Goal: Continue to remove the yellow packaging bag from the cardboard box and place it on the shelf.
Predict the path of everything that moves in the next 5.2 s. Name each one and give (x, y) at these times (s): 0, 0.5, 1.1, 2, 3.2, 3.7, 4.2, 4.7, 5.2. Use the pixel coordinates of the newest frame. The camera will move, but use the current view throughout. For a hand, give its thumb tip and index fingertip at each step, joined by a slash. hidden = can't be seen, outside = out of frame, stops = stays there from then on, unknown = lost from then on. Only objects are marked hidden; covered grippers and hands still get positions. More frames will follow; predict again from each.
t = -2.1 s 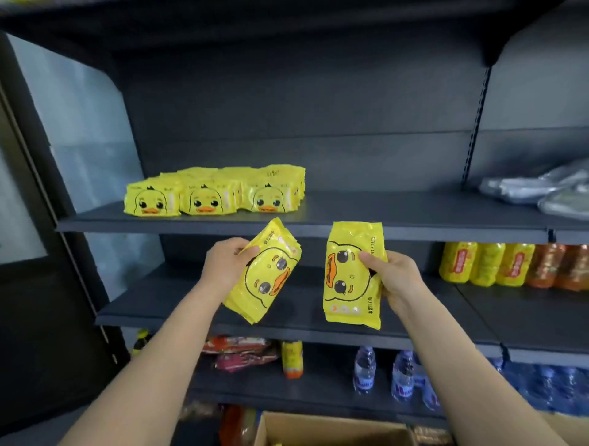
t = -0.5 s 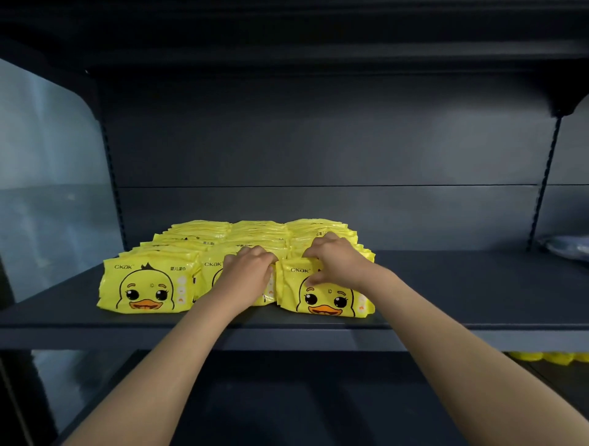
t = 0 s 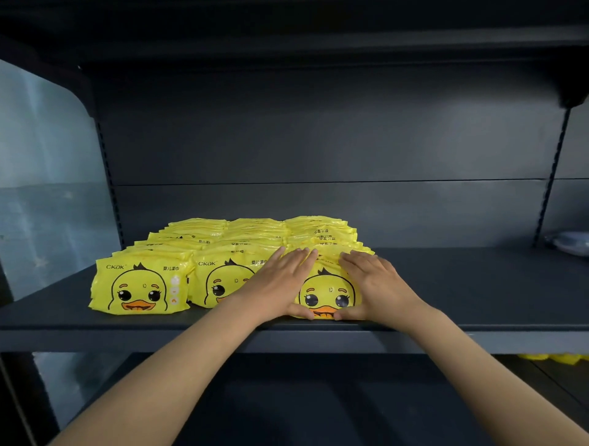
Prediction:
yellow duck wipes pack: (326, 289) (330, 273) (331, 270) (342, 271) (394, 356) hidden hidden hidden hidden
left hand: (319, 311)/(317, 241) (320, 291)/(311, 235) (320, 283)/(308, 226) (326, 277)/(310, 231) outside outside outside outside outside
right hand: (328, 311)/(335, 249) (334, 308)/(341, 257) (332, 290)/(331, 234) (346, 271)/(352, 229) outside outside outside outside outside

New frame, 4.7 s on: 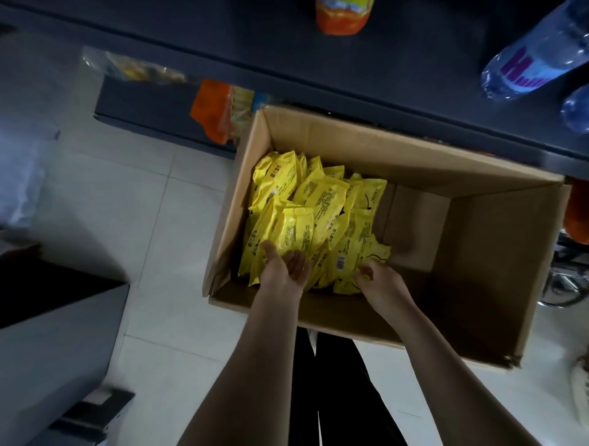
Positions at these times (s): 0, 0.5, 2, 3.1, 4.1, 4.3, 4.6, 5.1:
yellow duck wipes pack: (294, 234) (314, 247) (281, 235) (282, 230) (282, 229) (282, 229) (283, 222) (285, 214)
yellow duck wipes pack: (322, 202) (322, 202) (324, 207) (366, 196) (330, 199) (342, 200) (341, 199) (451, 208)
left hand: (273, 238)/(300, 251) (308, 253)/(312, 261) (256, 217)/(255, 216) (260, 211)/(255, 211) (261, 208)/(255, 207) (261, 208)/(255, 207) (260, 203)/(255, 200) (248, 183)/(252, 176)
right hand: (354, 270)/(357, 264) (382, 236)/(378, 233) (333, 186)/(346, 181) (381, 199)/(384, 204) (324, 209)/(323, 225) (346, 213)/(342, 219) (345, 209)/(355, 222) (466, 217)/(464, 220)

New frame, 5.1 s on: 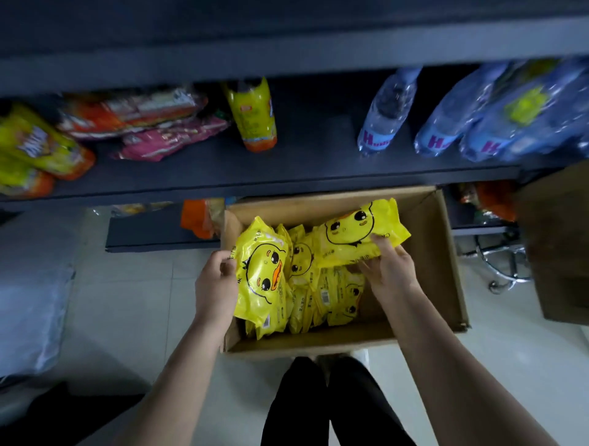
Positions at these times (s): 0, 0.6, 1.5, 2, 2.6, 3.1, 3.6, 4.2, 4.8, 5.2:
yellow duck wipes pack: (260, 271) (493, 276) hidden hidden hidden hidden hidden hidden hidden hidden
yellow duck wipes pack: (361, 232) outside hidden hidden hidden hidden hidden hidden hidden hidden

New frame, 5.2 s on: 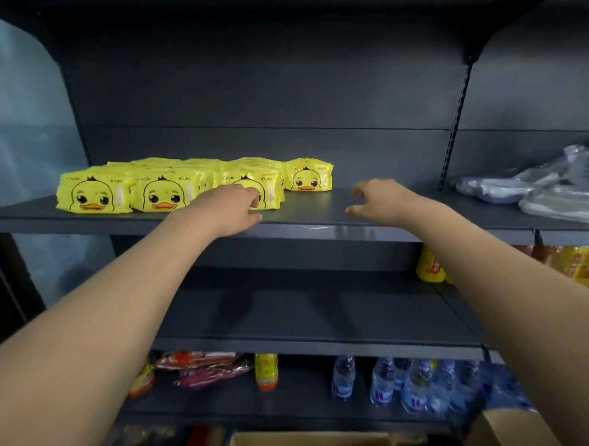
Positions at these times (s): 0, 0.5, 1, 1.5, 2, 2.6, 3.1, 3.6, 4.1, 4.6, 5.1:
yellow duck wipes pack: hidden outside outside outside outside outside outside outside outside (341, 409) (367, 288)
yellow duck wipes pack: hidden hidden outside outside outside outside outside outside outside outside (270, 303)
left hand: (260, 213)/(255, 204) (299, 320)/(287, 305) (289, 430)/(280, 417) outside outside outside outside outside outside (250, 435)/(245, 438) (253, 270)/(258, 274)
right hand: (347, 205)/(354, 195) (383, 304)/(384, 282) (350, 424)/(356, 412) outside outside outside outside outside outside (347, 404)/(352, 403) (380, 284)/(377, 283)

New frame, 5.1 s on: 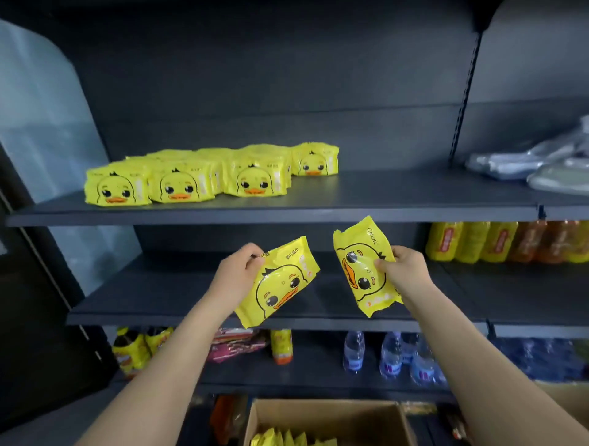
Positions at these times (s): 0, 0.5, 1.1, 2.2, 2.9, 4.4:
yellow duck wipes pack: (367, 267) (403, 174) (371, 140) (318, 163) (313, 166) (311, 183)
yellow duck wipes pack: (277, 281) (319, 184) (323, 151) hidden hidden hidden
left hand: (261, 252)/(266, 256) (314, 151)/(316, 156) (323, 130)/(325, 134) (286, 137)/(289, 139) (286, 134)/(290, 140) (263, 336)/(261, 322)
right hand: (379, 263)/(377, 261) (423, 173)/(422, 170) (381, 137)/(378, 139) (319, 152)/(316, 150) (306, 170)/(309, 142) (322, 331)/(328, 305)

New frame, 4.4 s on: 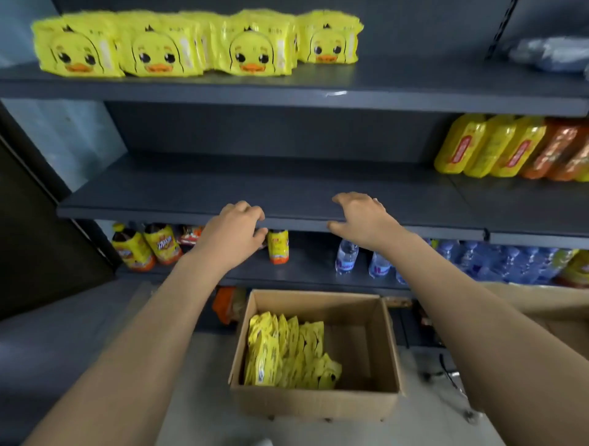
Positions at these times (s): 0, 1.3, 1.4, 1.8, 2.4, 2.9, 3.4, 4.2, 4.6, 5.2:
yellow duck wipes pack: hidden (311, 384) (311, 384) (311, 384) (303, 383) (294, 368) (290, 361) (290, 360) (293, 356) (299, 340)
yellow duck wipes pack: (327, 372) (327, 372) (327, 372) (327, 372) (327, 372) (324, 371) (324, 376) (327, 380) (342, 366) (343, 350)
left hand: (264, 225)/(261, 213) (295, 369)/(293, 368) (297, 370)/(296, 371) (309, 370)/(305, 370) (302, 363)/(298, 363) (290, 345)/(284, 344) (285, 336)/(279, 336) (287, 339)/(281, 338) (293, 342)/(289, 339) (296, 337)/(292, 335)
right hand: (326, 224)/(334, 201) (325, 378)/(328, 382) (325, 380)/(326, 385) (331, 379)/(331, 385) (334, 373)/(332, 377) (321, 365)/(324, 372) (308, 364)/(316, 377) (324, 377)/(329, 363) (342, 362)/(347, 365) (343, 347)/(348, 355)

